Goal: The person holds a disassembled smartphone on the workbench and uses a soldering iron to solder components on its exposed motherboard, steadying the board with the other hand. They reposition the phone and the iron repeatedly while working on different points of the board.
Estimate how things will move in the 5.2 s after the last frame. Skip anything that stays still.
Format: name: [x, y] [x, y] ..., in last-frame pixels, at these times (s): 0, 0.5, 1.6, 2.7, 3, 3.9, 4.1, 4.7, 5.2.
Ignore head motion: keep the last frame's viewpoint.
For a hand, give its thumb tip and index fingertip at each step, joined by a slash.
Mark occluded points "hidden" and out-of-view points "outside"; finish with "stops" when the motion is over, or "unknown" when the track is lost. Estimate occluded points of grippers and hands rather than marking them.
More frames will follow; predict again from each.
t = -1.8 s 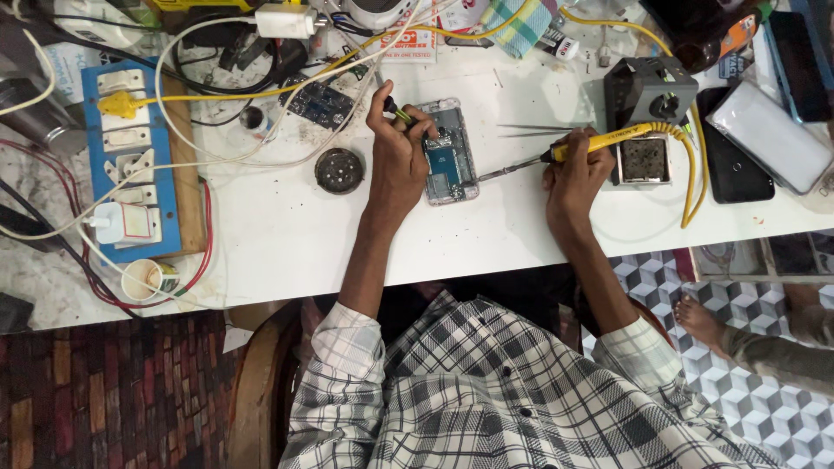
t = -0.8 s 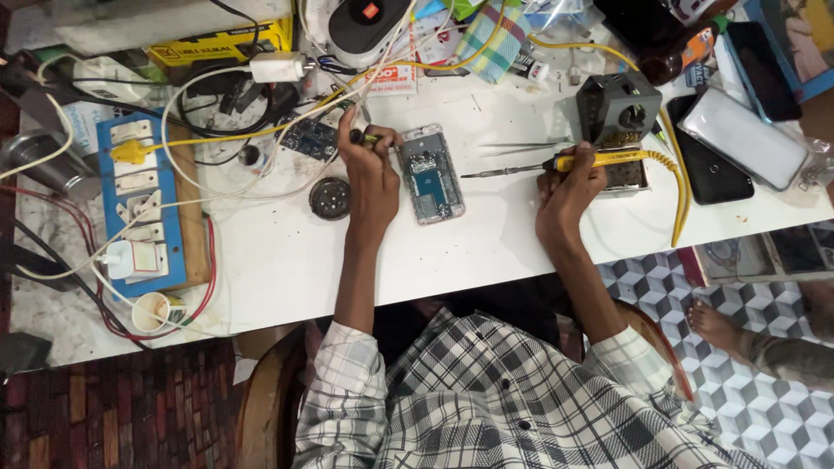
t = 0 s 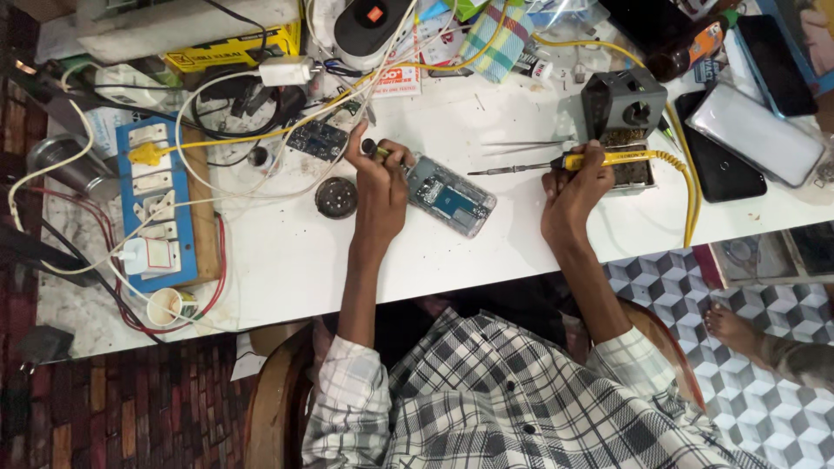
disassembled smartphone: [448, 195] [440, 206] [449, 208] [438, 198] [441, 197] [459, 206] stops
yellow soldering iron: [579, 160] [580, 162] [598, 170] [596, 162] stops
small green and black screwdriver: [379, 151] [375, 211] [371, 219] [366, 179] [408, 196] [443, 206] [442, 195] [424, 192] [420, 203]
left hand: [393, 155]/[368, 124] [388, 209]/[357, 192] [391, 214]/[357, 196] [384, 187]/[354, 166] [435, 217]/[411, 171] [450, 231]/[434, 191] [449, 230]/[433, 194] [440, 236]/[423, 197] [448, 245]/[417, 195]
right hand: [594, 141]/[579, 158] [601, 140]/[584, 156] [629, 151]/[606, 167] [622, 142]/[604, 163] [618, 142]/[600, 159] [624, 145]/[601, 162] [627, 145]/[603, 160] [627, 144]/[602, 159] [617, 142]/[599, 162]

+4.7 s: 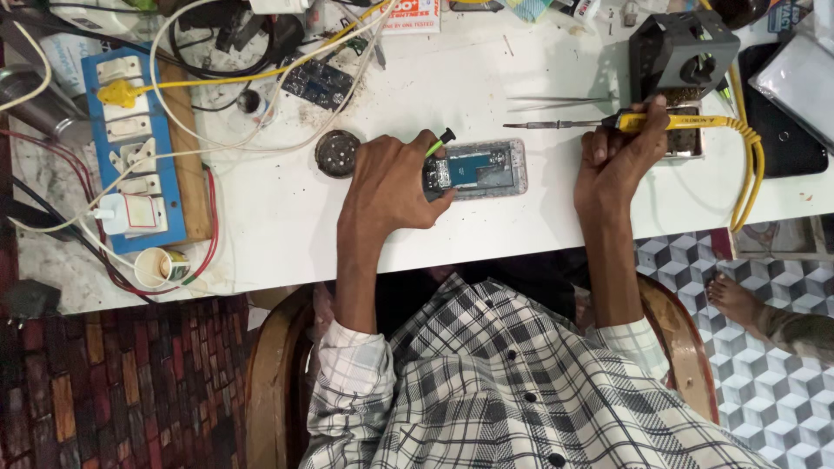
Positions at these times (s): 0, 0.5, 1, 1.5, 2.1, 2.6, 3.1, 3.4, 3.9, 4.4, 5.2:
yellow soldering iron: [628, 122] [623, 121] [621, 141] [614, 142] [633, 139] [611, 101] [620, 192] [609, 207] [600, 206] [594, 209] [600, 231]
small green and black screwdriver: [434, 147] [429, 160] [431, 156] [427, 161] [340, 196] [329, 179] [405, 204] [435, 214] [458, 232] [443, 241] [436, 251]
round dark metal tin: [339, 154] [339, 154] [339, 154] [339, 154] [339, 154] [347, 155] [431, 165] [458, 175] [460, 169] [447, 181] [444, 182]
left hand: [449, 197]/[432, 153] [457, 207]/[427, 151] [459, 195]/[426, 149] [457, 201]/[423, 139] [371, 200]/[342, 195] [380, 172]/[330, 175] [446, 194]/[408, 153] [470, 203]/[437, 161] [470, 196]/[441, 168] [469, 209]/[425, 176] [458, 207]/[417, 180]
right hand: [666, 103]/[634, 118] [655, 100]/[630, 122] [649, 123]/[616, 138] [643, 129]/[615, 134] [664, 124]/[636, 131] [615, 81]/[601, 96] [634, 182]/[622, 184] [617, 201]/[613, 196] [597, 188]/[588, 199] [598, 205]/[588, 194] [591, 216]/[585, 208]

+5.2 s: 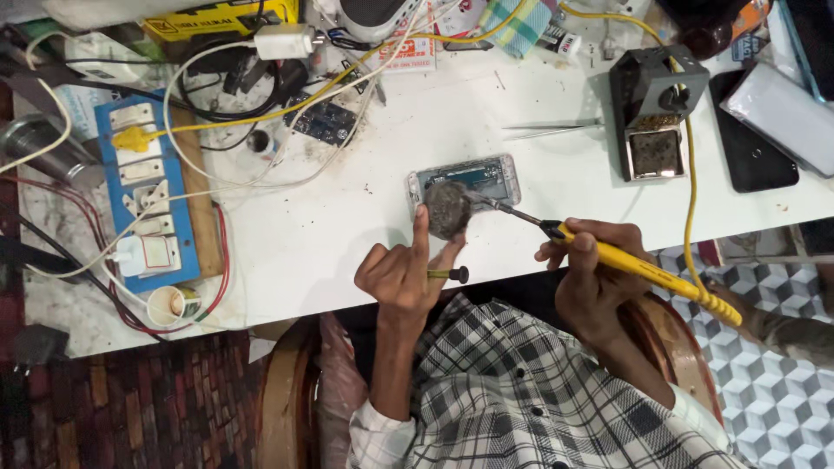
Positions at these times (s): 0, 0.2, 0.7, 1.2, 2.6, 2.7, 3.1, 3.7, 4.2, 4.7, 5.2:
yellow soldering iron: [597, 248] [581, 251] [577, 245] [589, 246] [623, 186] [623, 182] [622, 182] [630, 187] stops
small green and black screwdriver: [440, 274] [422, 268] [427, 274] [431, 277] [379, 228] [388, 203] [392, 167] [407, 148] stops
round dark metal tin: [446, 208] [431, 206] [429, 212] [444, 213] [352, 207] stops
left hand: [459, 230]/[419, 207] [446, 227]/[402, 205] [446, 232]/[404, 213] [456, 236]/[414, 209] [395, 221]/[368, 203] [405, 206]/[429, 205] [399, 169]/[428, 150] [414, 148]/[437, 136] stops
right hand: [587, 234]/[581, 226] [575, 233]/[561, 238] [563, 228]/[558, 226] [580, 240]/[570, 224] [650, 179]/[621, 175] [649, 178]/[618, 172] [661, 179]/[621, 173] [675, 179]/[633, 181] stops

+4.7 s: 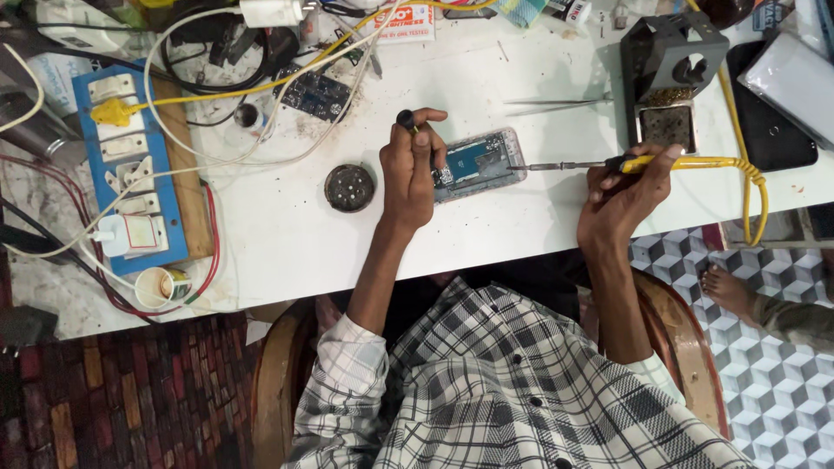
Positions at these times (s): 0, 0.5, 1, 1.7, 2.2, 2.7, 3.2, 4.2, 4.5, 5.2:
left hand: [421, 127]/[441, 118] [416, 128]/[436, 115] [423, 130]/[445, 121] [422, 122]/[444, 109] [423, 124]/[447, 114] [429, 123]/[450, 114] [424, 122]/[449, 113] [423, 124]/[447, 115] [423, 125]/[449, 114] [433, 131]/[399, 84]

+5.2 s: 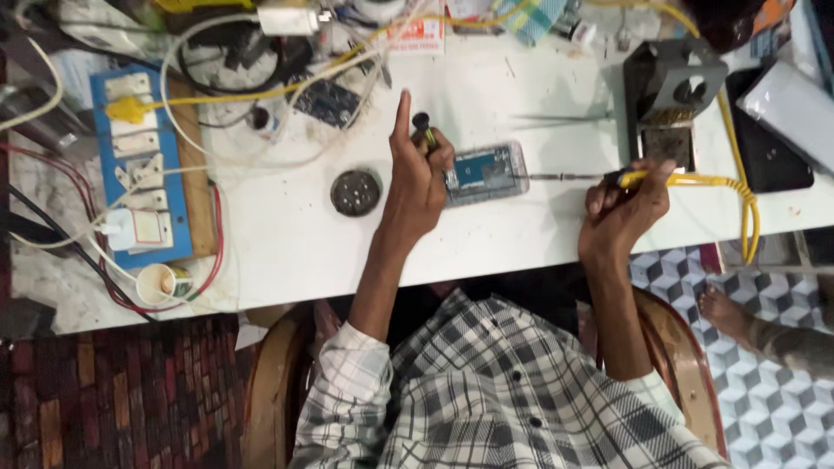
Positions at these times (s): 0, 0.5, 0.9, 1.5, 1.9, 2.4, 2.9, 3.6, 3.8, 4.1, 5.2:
disassembled smartphone: [476, 175] [472, 175] [474, 179] [469, 178] [470, 181] [474, 186] [472, 187] [462, 186] stops
yellow soldering iron: [633, 179] [624, 176] [618, 177] [616, 162] [625, 171] [623, 190] [625, 190] [593, 207] [588, 204] [594, 198] [587, 210]
small green and black screwdriver: [426, 134] [426, 136] [423, 153] [417, 155] [416, 158] [418, 165] [425, 168] [404, 161] [409, 161] [404, 161] [396, 162]
left hand: [438, 142]/[407, 95] [442, 145]/[417, 101] [443, 160]/[425, 133] [437, 161]/[433, 167] [441, 163]/[429, 157] [441, 169]/[429, 162] [447, 170]/[424, 154] [441, 164]/[422, 161] [442, 165]/[424, 163] [440, 166]/[416, 171] [431, 154]/[389, 154]
right hand: [675, 167]/[633, 171] [665, 172]/[626, 167] [633, 160]/[613, 170] [636, 150]/[609, 154] [651, 170]/[620, 165] [653, 182]/[619, 180] [639, 179]/[621, 181] [585, 194]/[579, 197] [575, 194]/[571, 190] [589, 192]/[585, 184] [577, 197]/[575, 196]

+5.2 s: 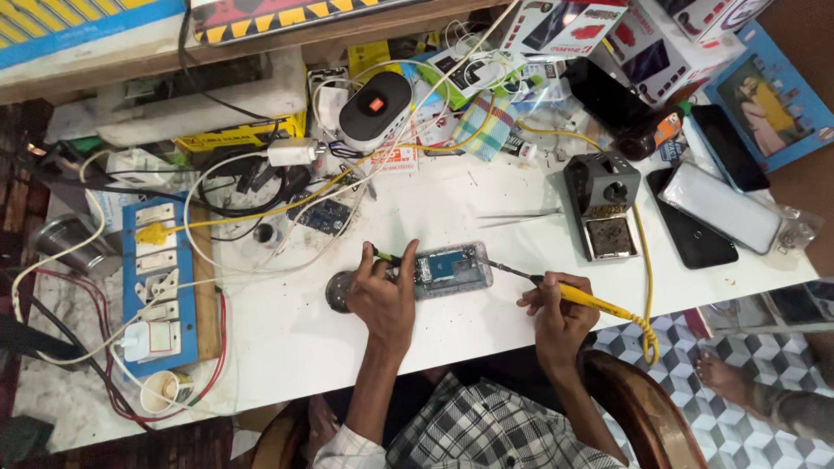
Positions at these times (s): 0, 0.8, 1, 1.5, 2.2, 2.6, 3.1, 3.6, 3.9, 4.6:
left hand: [415, 248]/[378, 250] [419, 253]/[385, 249] [413, 264]/[401, 259] [402, 257]/[409, 259] [410, 256]/[415, 253] [409, 254]/[406, 253] [406, 252]/[390, 249] [411, 251]/[379, 243] [412, 251]/[393, 251] [408, 248]/[372, 240]
right hand: [551, 278]/[549, 277] [559, 278]/[565, 271] [560, 278]/[564, 279] [575, 284]/[563, 283] [565, 265]/[561, 272] [572, 271]/[567, 286] [569, 271]/[566, 283] [575, 273]/[569, 285] stops

